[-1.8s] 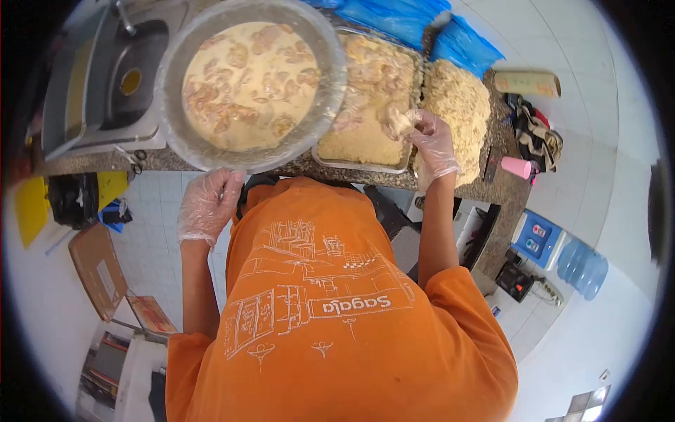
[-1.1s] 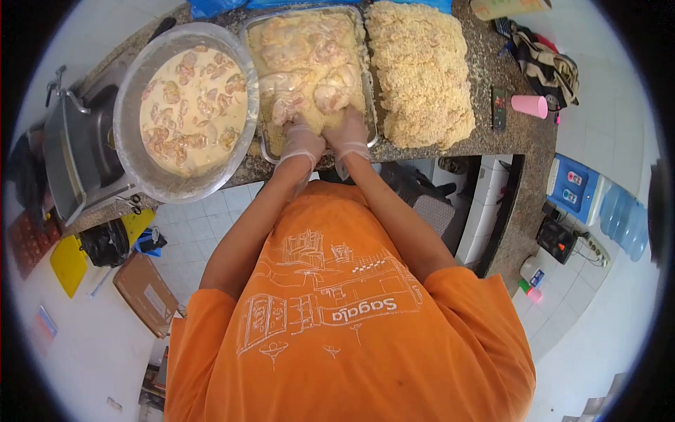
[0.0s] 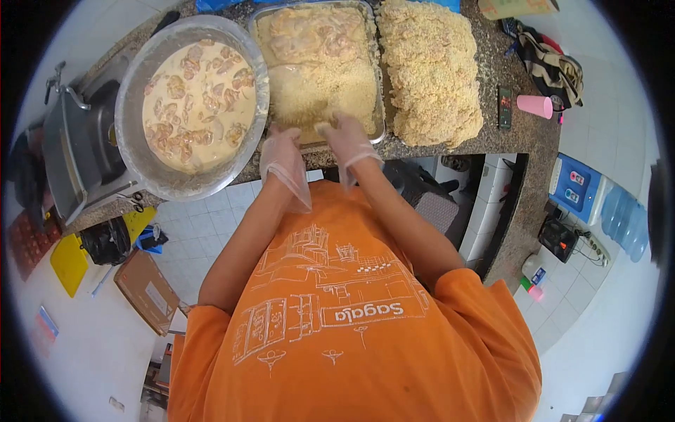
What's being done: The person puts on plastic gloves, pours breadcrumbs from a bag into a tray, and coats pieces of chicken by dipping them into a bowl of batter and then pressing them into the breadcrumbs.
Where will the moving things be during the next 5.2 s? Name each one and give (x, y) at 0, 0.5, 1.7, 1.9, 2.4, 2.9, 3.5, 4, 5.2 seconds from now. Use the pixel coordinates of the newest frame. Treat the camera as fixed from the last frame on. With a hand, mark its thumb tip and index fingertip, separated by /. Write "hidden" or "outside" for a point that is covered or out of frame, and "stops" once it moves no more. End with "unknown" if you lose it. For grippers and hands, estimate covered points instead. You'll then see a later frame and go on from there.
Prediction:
chicken piece: hidden hidden hidden hidden hidden (334, 100) (328, 101) (323, 102) (349, 98)
left hand: (294, 136)/(296, 135) (314, 123)/(302, 112) (304, 121)/(304, 118) (298, 113)/(299, 108) (301, 110)/(296, 98) (321, 140)/(315, 131) (328, 136)/(318, 133) (317, 126)/(309, 102) (312, 149)/(302, 131)
right hand: (315, 125)/(321, 119) (325, 119)/(333, 103) (332, 115)/(336, 111) (348, 105)/(351, 96) (350, 121)/(355, 109) (352, 111)/(350, 98) (347, 116)/(349, 107) (335, 122)/(334, 109) (355, 104)/(364, 96)

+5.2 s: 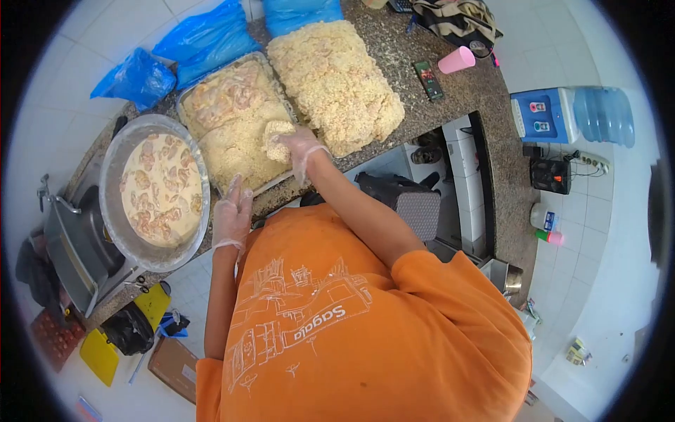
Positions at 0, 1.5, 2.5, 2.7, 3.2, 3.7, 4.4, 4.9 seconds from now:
chicken piece: (278, 139) (327, 96) stops
left hand: (249, 193)/(240, 182) (221, 192)/(220, 183) (254, 170)/(236, 159) (253, 175)/(235, 160) (235, 140)/(223, 127) (244, 183)/(234, 172) (253, 165)/(244, 157) (239, 160)/(238, 159)
right hand: (277, 142)/(287, 132) (326, 91)/(321, 73) (263, 156)/(269, 146) (272, 161)/(265, 144) (265, 129)/(254, 121) (278, 157)/(274, 143) (269, 152)/(267, 145) (273, 139)/(268, 132)

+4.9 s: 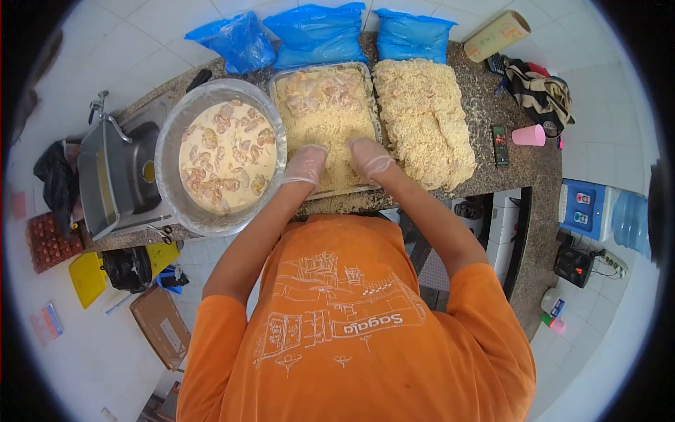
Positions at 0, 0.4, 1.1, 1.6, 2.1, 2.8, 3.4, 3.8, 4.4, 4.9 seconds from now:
chicken piece: (345, 144) (347, 140) (346, 146) (345, 149) (350, 143) (436, 119) (440, 127) (440, 127) hidden hidden
chicken piece: (318, 149) (318, 148) hidden hidden (316, 141) (316, 141) (315, 141) (341, 140) (444, 94) (444, 94)
left hand: (318, 160)/(317, 158) (309, 134)/(311, 126) (324, 143)/(319, 136) (334, 167)/(326, 163) (309, 194)/(307, 169) (316, 199)/(314, 175) (312, 169)/(310, 153) (306, 193)/(307, 173) (321, 197)/(314, 178) (320, 165)/(303, 148)
right hand: (357, 154)/(353, 145) (355, 121)/(355, 118) (347, 143)/(347, 132) (339, 156)/(338, 141) (353, 134)/(354, 128) (433, 123)/(434, 95) (312, 139)/(323, 132) (344, 123)/(335, 127) (439, 98)/(431, 82) (422, 94)/(417, 81)

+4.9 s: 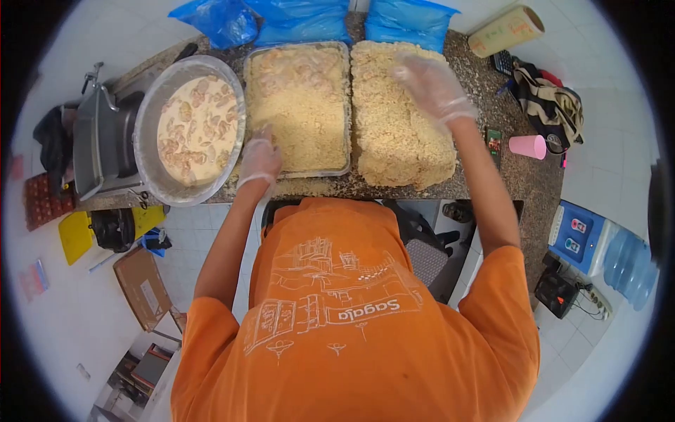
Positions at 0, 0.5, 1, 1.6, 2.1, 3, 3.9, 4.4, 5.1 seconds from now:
metal tray of breadcrumbs: (297, 110) (297, 110) (297, 110) (301, 131) stops
chicken piece: hidden hidden hidden (317, 89) (316, 100) (314, 119) (312, 118) (316, 118) (317, 122)
chicken piece: hidden hidden hidden (273, 106) (276, 113) (282, 124) (274, 127) (282, 131) (277, 139)
left hand: (277, 147)/(266, 128) (287, 146)/(277, 123) (288, 97)/(285, 78) (298, 166)/(282, 146) (287, 125)/(267, 98) (281, 129)/(282, 130) (270, 145)/(272, 128) (299, 173)/(290, 152) (291, 163)/(281, 147)
right hand: (384, 77)/(386, 64) (308, 147)/(308, 131) (308, 102)/(314, 74) (303, 161)/(315, 144) (296, 130)/(309, 98) (307, 123)/(307, 118) (310, 102)/(310, 96) (304, 159)/(314, 139) (311, 132)/(310, 126)

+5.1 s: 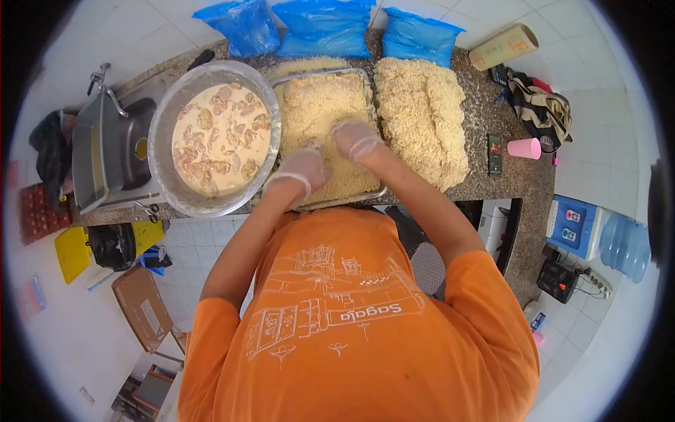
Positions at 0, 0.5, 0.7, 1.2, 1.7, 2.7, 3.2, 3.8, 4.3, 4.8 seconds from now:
chicken piece: (346, 132) (347, 124) (348, 144) (353, 142) (443, 56) (432, 75) (433, 74) (442, 77) stops
chicken piece: (310, 148) (310, 150) (310, 150) (310, 150) (310, 150) (310, 150) (310, 150) (311, 139) (355, 137) (412, 167)
left hand: (327, 170)/(314, 156) (296, 182)/(286, 162) (288, 186)/(276, 167) (293, 187)/(281, 168) (292, 188)/(280, 169) (295, 188)/(284, 169) (306, 170)/(291, 152) (308, 159)/(302, 154) (300, 184)/(301, 167) (300, 187)/(301, 169)
right hand: (343, 142)/(340, 136) (348, 128)/(349, 112) (350, 126)/(364, 125) (377, 111)/(358, 112) (439, 57)/(442, 50) (439, 70)/(446, 64) (428, 62)/(429, 53) (306, 151)/(321, 143) (352, 131)/(359, 123) (423, 175)/(413, 158)

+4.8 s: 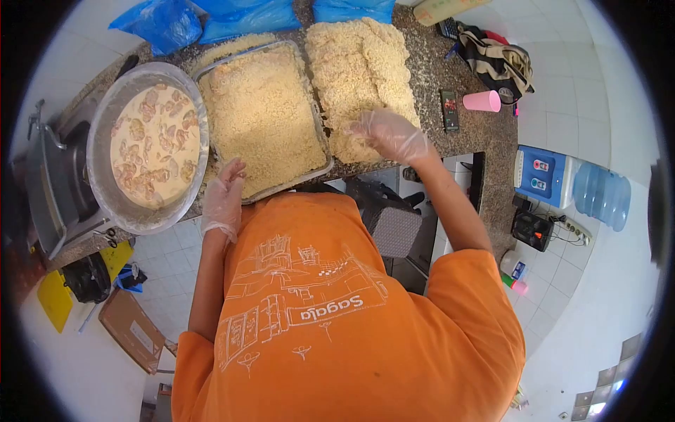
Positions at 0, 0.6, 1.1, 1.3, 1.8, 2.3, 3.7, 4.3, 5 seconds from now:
chicken piece: (355, 137) (363, 132) (368, 129) stops
left hand: (239, 181)/(237, 161) (241, 172)/(237, 154) (255, 152)/(235, 128) (258, 142)/(239, 124) (246, 99)/(239, 92) (249, 148)/(244, 136) (250, 97)/(250, 99) (258, 153)/(253, 147) (264, 130)/(252, 123)
right hand: (369, 144)/(355, 127) (343, 134)/(348, 97) (281, 139)/(284, 119) (264, 127)/(269, 108) (253, 79)/(265, 64) (272, 121)/(282, 111) (274, 92)/(262, 86) (283, 142)/(280, 127) (272, 112)/(270, 106)

